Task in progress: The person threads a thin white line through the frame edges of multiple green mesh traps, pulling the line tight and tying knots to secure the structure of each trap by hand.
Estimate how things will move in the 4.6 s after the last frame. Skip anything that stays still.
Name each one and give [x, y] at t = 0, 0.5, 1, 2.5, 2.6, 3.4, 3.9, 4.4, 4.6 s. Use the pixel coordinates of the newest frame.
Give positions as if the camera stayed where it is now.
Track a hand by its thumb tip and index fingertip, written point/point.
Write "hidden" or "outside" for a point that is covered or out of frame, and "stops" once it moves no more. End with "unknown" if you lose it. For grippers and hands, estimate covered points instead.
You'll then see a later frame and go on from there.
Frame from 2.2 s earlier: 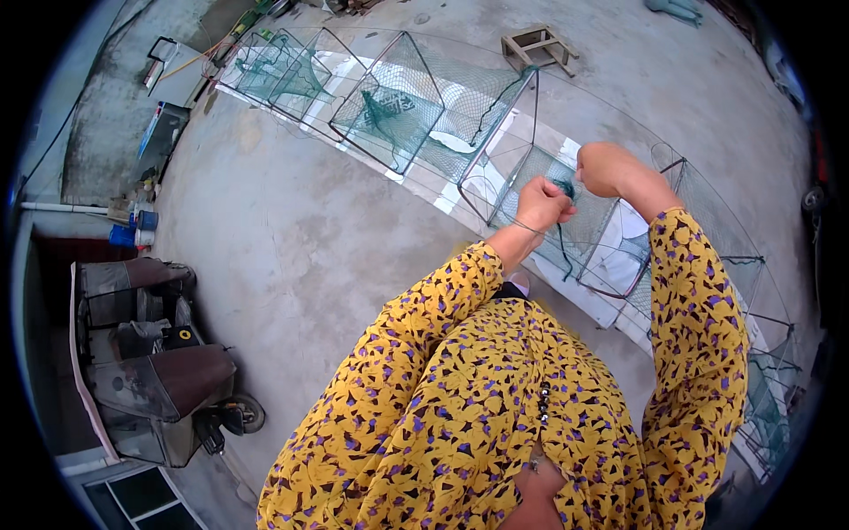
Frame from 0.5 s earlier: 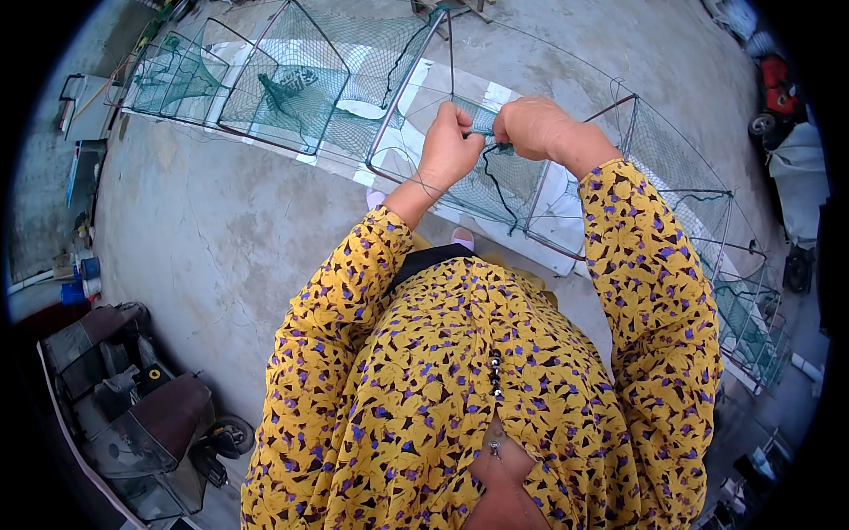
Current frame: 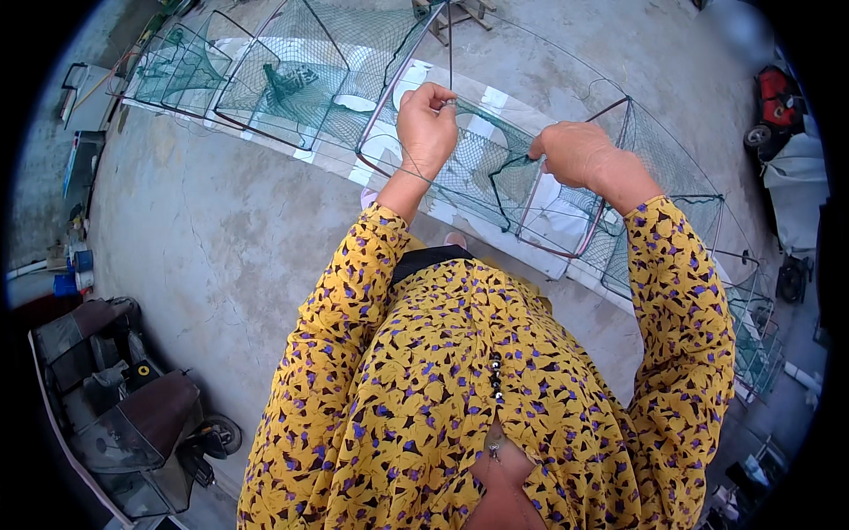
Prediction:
green mesh funnel net: [491, 143] [480, 142] [481, 146] [488, 147] [487, 147] [490, 146] [491, 149] [496, 160] [492, 159]
thin twine: [491, 126] [482, 120] [483, 122] [487, 127] [486, 126] [489, 120] [492, 141] stops
left hand: [447, 106]/[448, 100] [442, 109]/[441, 107] [435, 107]/[438, 104] [442, 112]/[439, 112] [442, 110]/[438, 110] [441, 106]/[439, 107] [452, 132]/[455, 131] [470, 142]/[472, 138] [464, 140]/[464, 136]
right hand: [555, 167]/[545, 157] [536, 157]/[534, 151] [535, 164]/[532, 153] [544, 168]/[545, 164] [542, 166]/[544, 162] [552, 155]/[546, 156] [542, 167]/[544, 163] [537, 169]/[531, 169] [538, 171]/[532, 171]

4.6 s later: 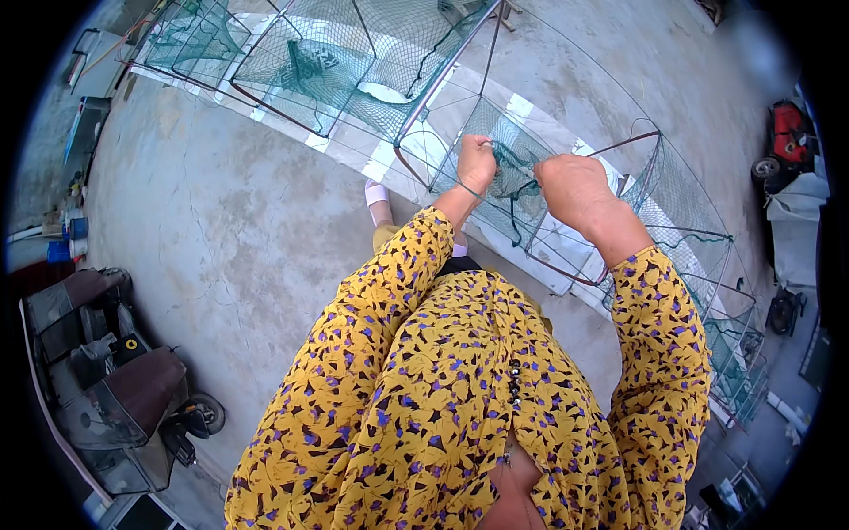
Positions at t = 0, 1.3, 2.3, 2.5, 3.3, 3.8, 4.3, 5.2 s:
green mesh funnel net: [512, 167] [505, 140] [505, 147] [510, 149] [520, 155] [516, 147] [542, 162] [524, 156]
thin twine: [513, 155] [503, 122] [509, 124] [515, 125] [527, 132] [521, 127] [549, 161] [599, 220]
left hand: [484, 143]/[484, 139] [462, 108]/[461, 105] [461, 106]/[459, 103] [467, 104]/[465, 101] unknown
right hand: [558, 186]/[552, 185] [559, 173]/[550, 167] [569, 169]/[564, 166] [576, 164]/[569, 160] [579, 167]/[575, 160] [566, 166]/[564, 160] [560, 157]/[562, 154] [646, 226]/[655, 210]

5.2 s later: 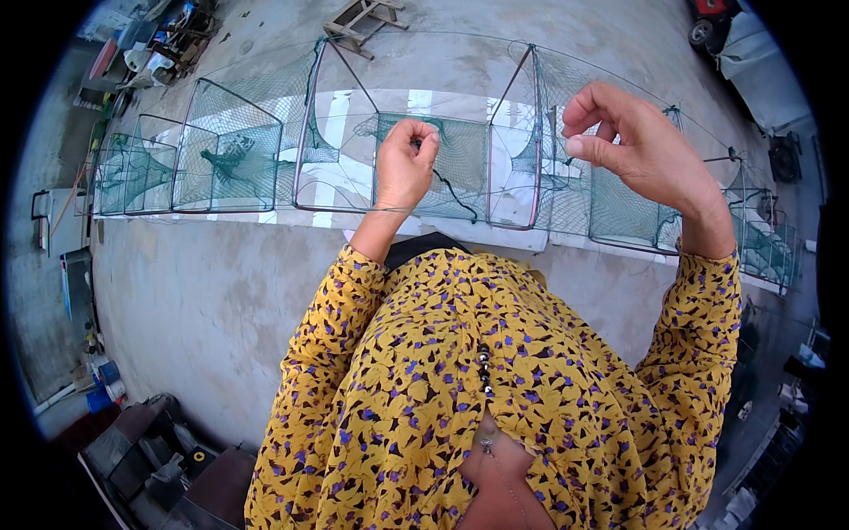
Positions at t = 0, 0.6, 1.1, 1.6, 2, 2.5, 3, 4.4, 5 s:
green mesh funnel net: [438, 143] [434, 141] [432, 129] [434, 125] [435, 125] [441, 122] [440, 129] [414, 129] [414, 129]
thin twine: [531, 166] [627, 163] [432, 96] [449, 58] [457, 49] [452, 118] [446, 124] [434, 110] [474, 117]
left hand: [434, 138]/[429, 139] [428, 134]/[425, 137] [430, 124]/[432, 127] [432, 122]/[435, 125] [434, 122]/[434, 124] [442, 121]/[446, 123] [435, 125]/[442, 127] [431, 122]/[432, 114] [460, 150]/[463, 145]
right hand: [570, 143]/[575, 122] [776, 91]/[752, 53] [446, 78]/[447, 72] [468, 13]/[479, 11] outside [464, 114]/[461, 114] [461, 117]/[457, 115] [438, 91]/[444, 92] [453, 82]/[464, 70]

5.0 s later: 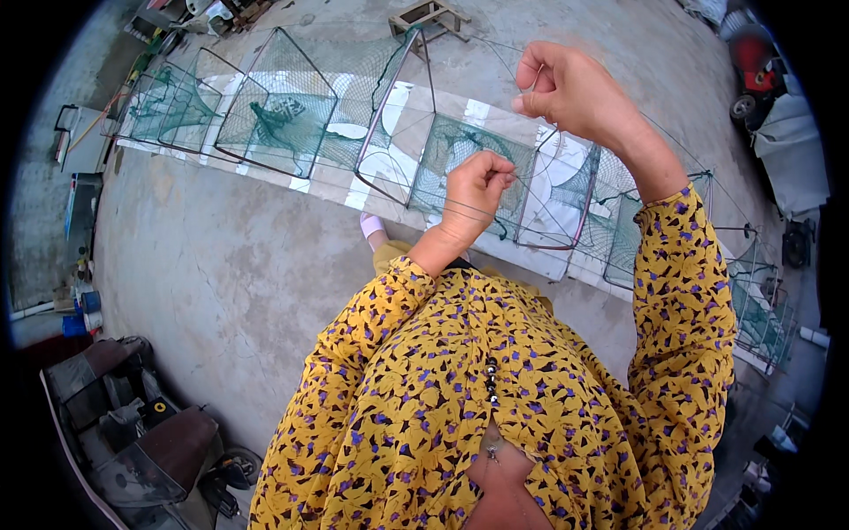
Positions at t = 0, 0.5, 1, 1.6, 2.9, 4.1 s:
thin twine: [525, 146] [516, 173] [526, 165] [524, 117] [506, 160] [496, 153]
left hand: [503, 174]/[507, 170] [501, 171]/[507, 169] [508, 170]/[511, 167] [524, 164]/[514, 164] [501, 158]/[491, 160] [490, 152]/[481, 152]
right hand: [519, 107]/[530, 100] [540, 193]/[543, 184] [514, 120]/[516, 117] [528, 39]/[526, 42] [528, 149]/[520, 142] [509, 165]/[510, 156]

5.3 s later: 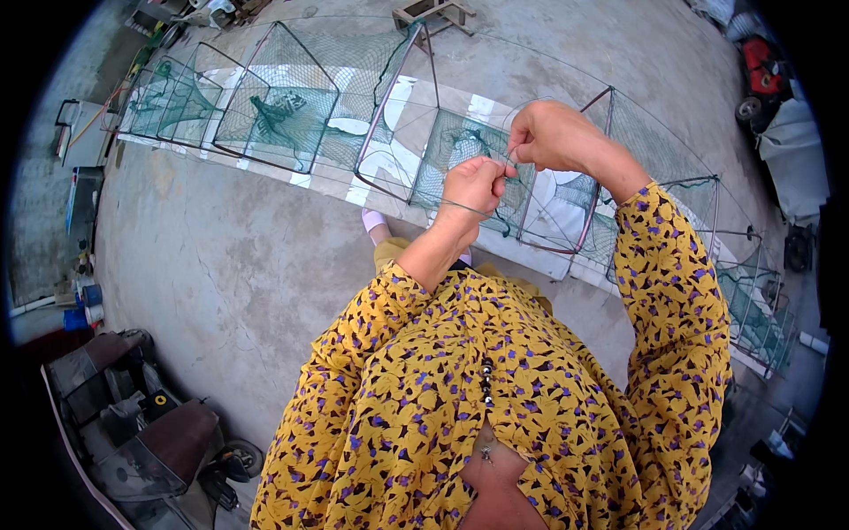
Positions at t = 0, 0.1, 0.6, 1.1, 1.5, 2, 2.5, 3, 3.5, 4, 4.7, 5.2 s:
thin twine: [509, 159] [513, 162] [518, 157] [549, 192] [570, 139] [600, 95] [594, 91] [562, 73] [589, 87] [563, 69] [566, 73] [570, 68]
left hand: [499, 165]/[510, 169] [508, 168]/[518, 176] [522, 171]/[515, 170] [532, 169]/[534, 163] [537, 162]/[539, 153] [574, 120]/[574, 124] [591, 108]/[587, 115] [573, 52]/[586, 78] [574, 82]/[582, 88] [566, 68]/[569, 78] [558, 74]/[562, 79] [570, 76]/[574, 78]
right hand: [522, 156]/[525, 153] [519, 148]/[522, 147] [521, 145]/[531, 149] [563, 215]/[573, 220] [608, 87]/[607, 104] [629, 76]/[626, 77] [601, 90]/[598, 90] [545, 26]/[550, 37] [603, 83]/[606, 95] [592, 99]/[581, 93] [583, 96]/[578, 93] [594, 95]/[589, 89]

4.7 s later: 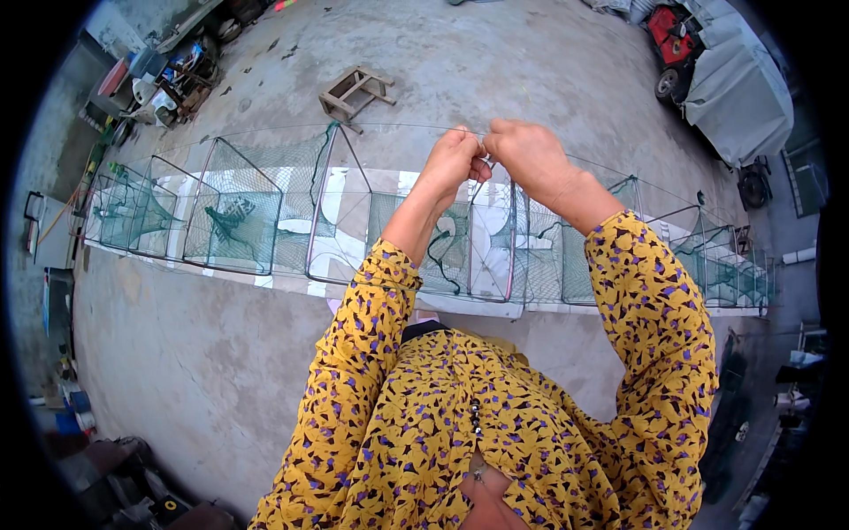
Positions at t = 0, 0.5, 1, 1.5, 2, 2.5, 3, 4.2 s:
thin twine: [483, 138] [486, 134] [517, 123] [533, 114] [492, 168] [483, 145] [484, 140] [512, 129]
left hand: [477, 139]/[481, 143] [487, 140]/[491, 140] [506, 149]/[516, 132] [503, 144]/[517, 131] [497, 145]/[502, 151] [478, 136]/[484, 144] [479, 140]/[485, 144] [492, 139]/[498, 133]
right hand: [501, 156]/[497, 154] [510, 155]/[505, 150] [529, 113]/[528, 120] [560, 89]/[558, 93] [495, 171]/[496, 173] [501, 159]/[498, 159] [501, 152]/[498, 148] [531, 117]/[531, 107]

